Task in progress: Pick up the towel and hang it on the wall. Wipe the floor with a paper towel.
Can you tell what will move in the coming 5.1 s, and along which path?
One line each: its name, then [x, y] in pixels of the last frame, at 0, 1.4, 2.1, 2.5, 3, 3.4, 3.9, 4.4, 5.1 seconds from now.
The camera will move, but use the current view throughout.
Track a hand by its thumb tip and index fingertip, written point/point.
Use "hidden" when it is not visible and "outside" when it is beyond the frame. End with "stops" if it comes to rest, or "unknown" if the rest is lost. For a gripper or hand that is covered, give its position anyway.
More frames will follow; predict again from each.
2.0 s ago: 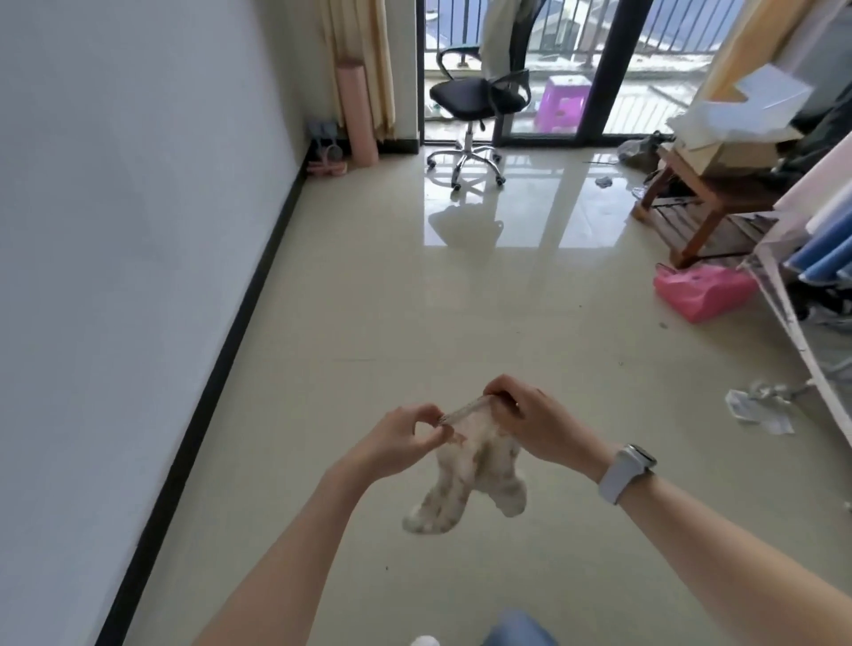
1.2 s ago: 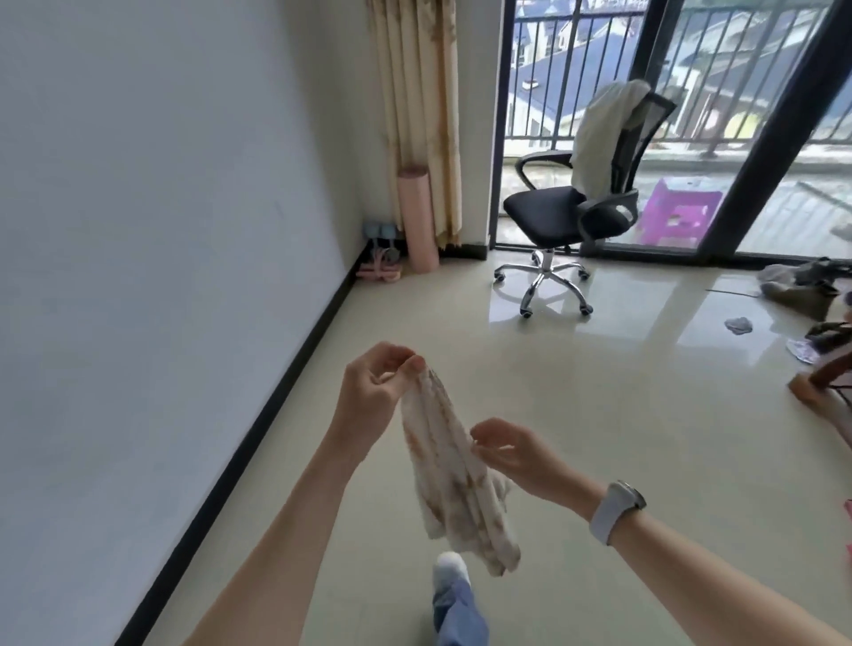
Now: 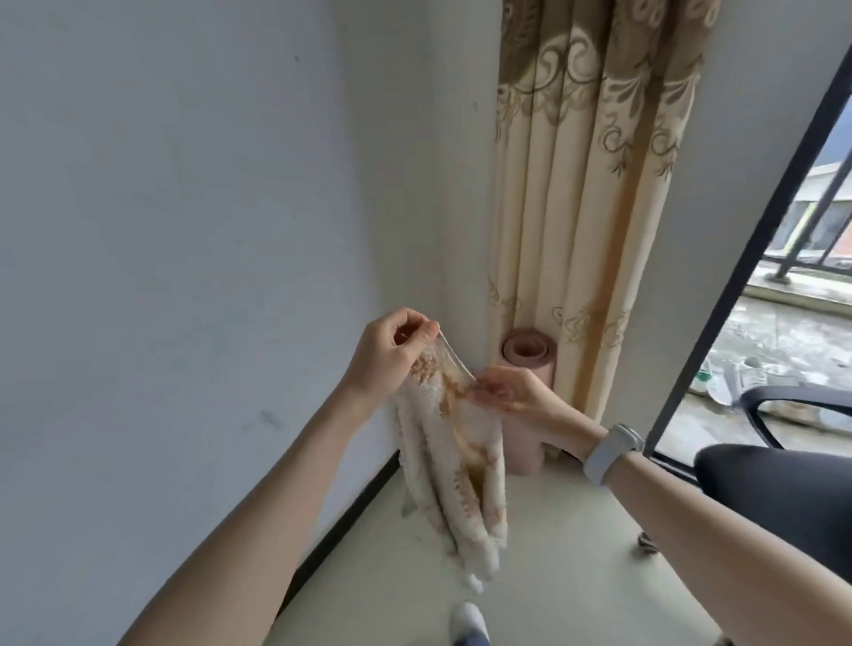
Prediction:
cream towel with orange leaf pattern: [453, 453] [386, 89] [381, 78] [388, 102] [388, 102] hidden hidden hidden hidden
left hand: [436, 323]/[436, 338] outside outside [376, 32]/[369, 18] [359, 311]/[345, 317] outside unknown
right hand: [461, 393]/[468, 402] outside outside [425, 27]/[418, 13] [410, 252]/[396, 262] [335, 525]/[308, 535] outside unknown

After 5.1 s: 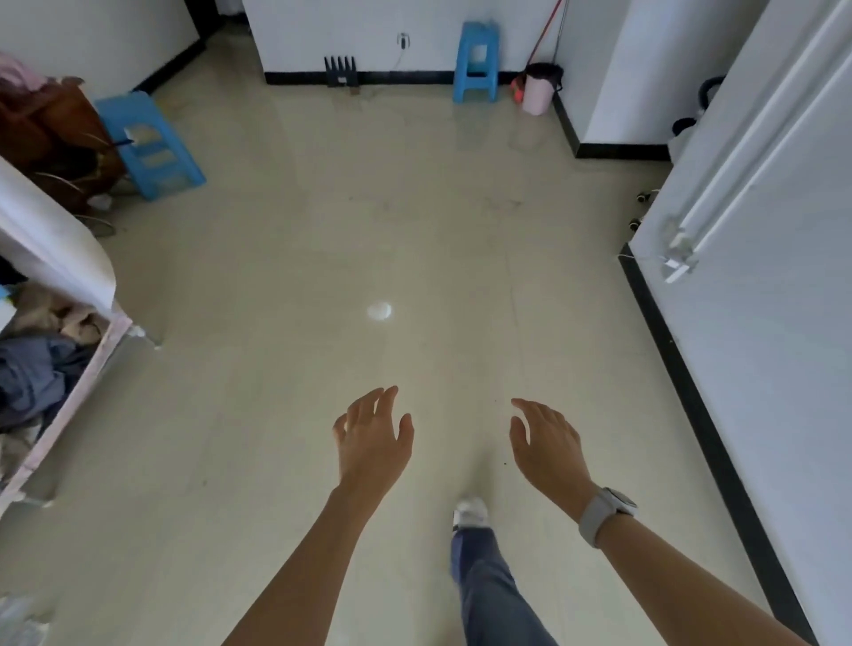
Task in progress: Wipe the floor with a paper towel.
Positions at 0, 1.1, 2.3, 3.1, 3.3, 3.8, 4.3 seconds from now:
left hand: [403, 411]/[393, 381] [394, 69]/[390, 65] outside outside outside/[467, 0] [470, 36]/[471, 35] [476, 24]/[478, 26]
right hand: [517, 418]/[514, 398] [437, 66]/[439, 73] outside outside [485, 2]/[486, 5] [483, 30]/[485, 26] [489, 24]/[490, 23]

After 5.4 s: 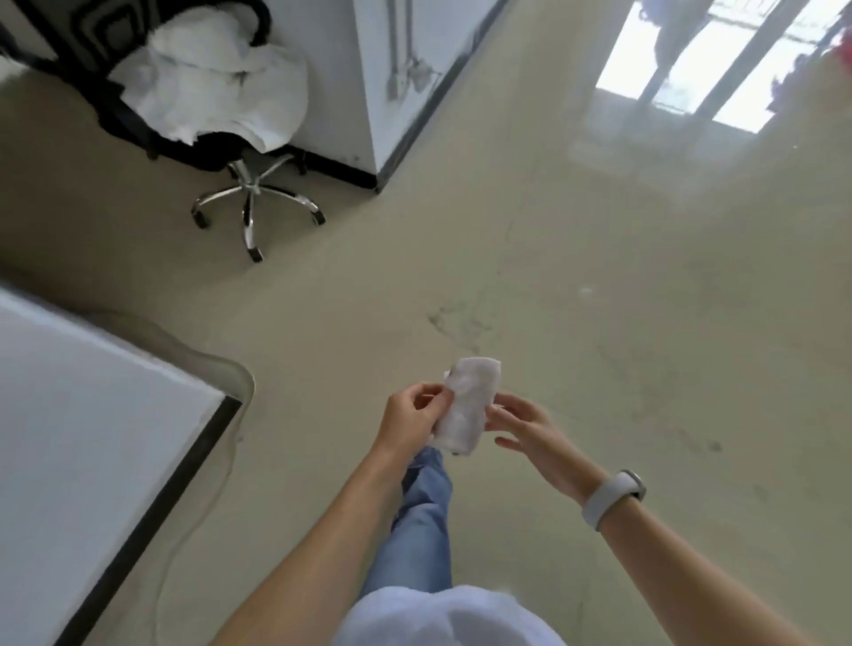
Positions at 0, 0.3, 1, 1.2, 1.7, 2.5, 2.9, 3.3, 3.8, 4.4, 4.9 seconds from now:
white folded paper towel: [467, 404] [515, 218] [597, 27] outside outside outside outside [559, 38] [543, 70] [537, 61] [508, 72]
left hand: [452, 392]/[452, 395] [500, 218]/[500, 224] [532, 12]/[527, 20] outside outside outside outside [544, 62]/[533, 66] [523, 109]/[513, 109] [514, 103]/[503, 102] [511, 115]/[498, 117]
right hand: [482, 407]/[475, 399] [523, 215]/[519, 208] [602, 29]/[598, 33] outside outside outside outside [562, 36]/[556, 40] [550, 77]/[541, 73] [543, 70]/[533, 65] [516, 77]/[504, 74]

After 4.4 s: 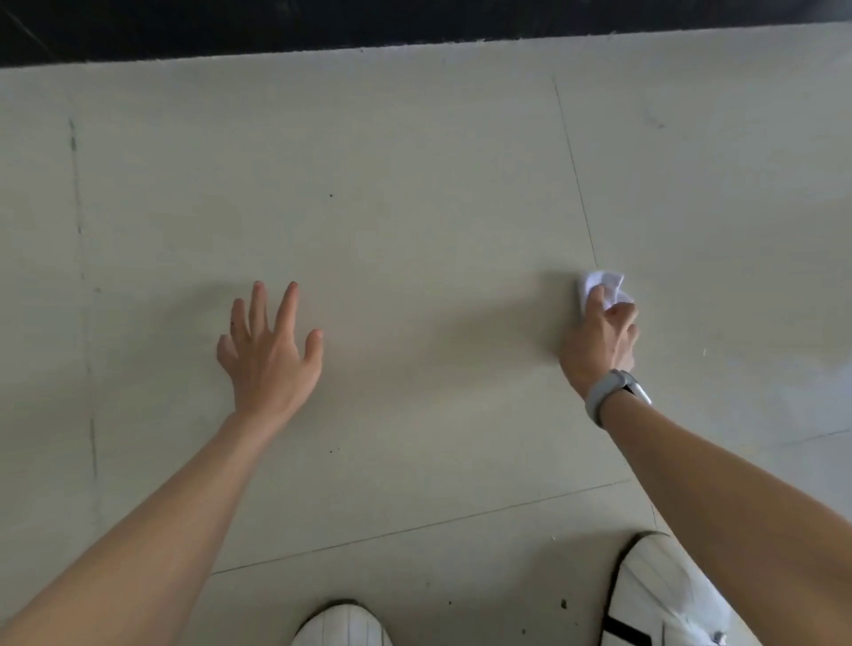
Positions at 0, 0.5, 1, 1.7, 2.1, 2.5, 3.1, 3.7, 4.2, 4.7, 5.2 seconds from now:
white folded paper towel: [604, 293] [466, 212] [329, 195] [178, 413] [157, 313] [354, 321] [782, 210] [638, 272] [545, 249] [635, 317] outside
left hand: [313, 330]/[289, 285] [256, 349]/[214, 307] [240, 372]/[184, 315] [80, 401]/[68, 363] [66, 440]/[69, 391] [137, 392]/[128, 354] [575, 240]/[563, 188] [531, 275]/[488, 234] [481, 278]/[479, 235] [540, 273]/[512, 242] [710, 280]/[691, 228]
right hand: [591, 336]/[594, 284] [475, 259]/[463, 205] [359, 237]/[320, 183] [222, 412]/[172, 412] [195, 319]/[142, 301] [389, 319]/[328, 299] [793, 233]/[790, 200] [678, 304]/[641, 266] [579, 278]/[534, 251] [656, 350]/[628, 309] outside

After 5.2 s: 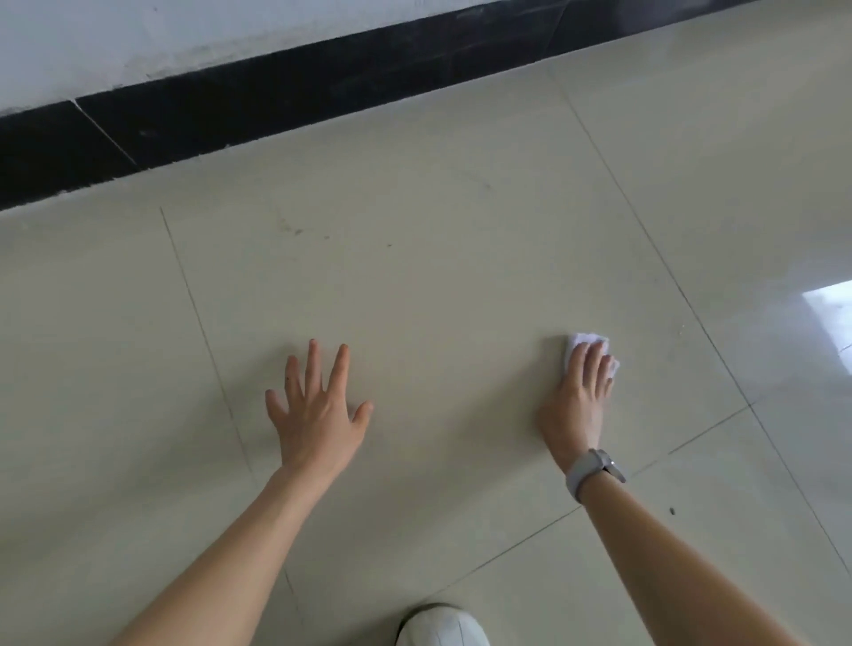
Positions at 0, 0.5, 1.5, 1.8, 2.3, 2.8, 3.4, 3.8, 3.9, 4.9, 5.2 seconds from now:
white folded paper towel: [588, 356] [645, 283] [460, 229] [599, 185] [451, 258] [246, 336] [317, 468] [756, 383] outside [617, 356] [718, 204]
left hand: [369, 395]/[339, 341] [406, 372]/[367, 268] [397, 330]/[335, 254] [400, 329]/[337, 254] [352, 323]/[329, 264] [161, 403]/[139, 361] [234, 427]/[214, 384] [395, 280]/[395, 255] [454, 230]/[455, 200] [564, 294]/[533, 259] [571, 294]/[521, 240]
right hand: [573, 404]/[587, 348] [632, 319]/[646, 274] [499, 251]/[453, 232] [592, 214]/[612, 170] [476, 268]/[450, 250] [282, 368]/[225, 348] [368, 474]/[294, 468] [760, 365]/[683, 330] outside [657, 374]/[606, 357] [715, 249]/[698, 194]

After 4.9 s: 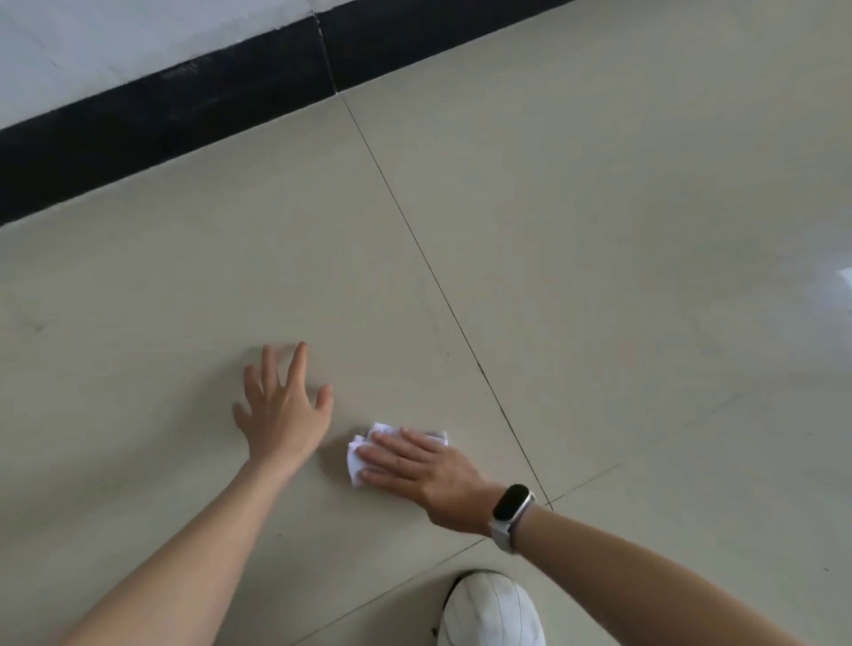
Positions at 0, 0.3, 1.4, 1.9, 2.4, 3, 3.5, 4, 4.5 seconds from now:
white folded paper towel: [383, 453] [525, 259] [420, 141] [361, 301] [408, 331] [638, 230] [370, 196] [128, 474] outside
left hand: [325, 383]/[298, 341] [344, 377]/[289, 317] [314, 368]/[221, 307] [240, 364]/[218, 324] [300, 394]/[265, 345] [378, 351]/[339, 284] [307, 348]/[269, 314] [96, 553]/[39, 529] outside
right hand: [430, 472]/[367, 456] [519, 315]/[508, 246] [427, 185]/[403, 134] [417, 313]/[344, 310] [461, 361]/[392, 335] [612, 271]/[625, 216] [385, 244]/[347, 191] [179, 452]/[106, 487] [58, 497]/outside

